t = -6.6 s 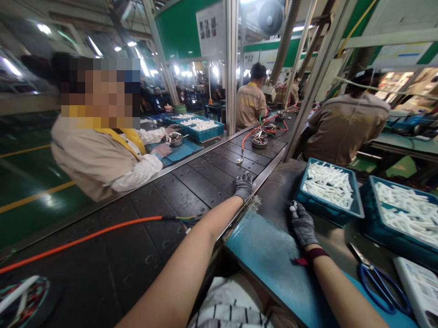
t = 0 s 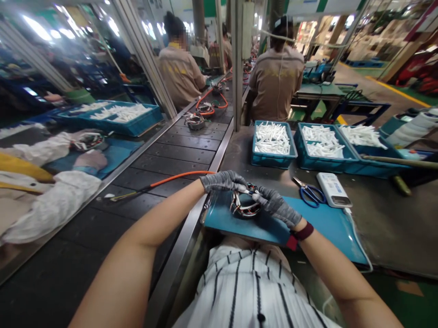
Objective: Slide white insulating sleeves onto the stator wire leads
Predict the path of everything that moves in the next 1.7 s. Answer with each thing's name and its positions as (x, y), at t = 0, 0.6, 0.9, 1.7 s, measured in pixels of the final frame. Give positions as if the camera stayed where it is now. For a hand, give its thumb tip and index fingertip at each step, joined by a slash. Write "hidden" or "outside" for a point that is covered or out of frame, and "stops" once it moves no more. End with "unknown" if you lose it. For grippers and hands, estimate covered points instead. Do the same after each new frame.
wound stator with orange cable: (246, 201) (245, 202) (243, 201) (236, 184)
handful of white insulating sleeves: (257, 196) (253, 197) (245, 194) (255, 193)
left hand: (247, 193)/(244, 194) (245, 196)/(243, 195) (236, 183)/(235, 186) (232, 195)/(231, 189)

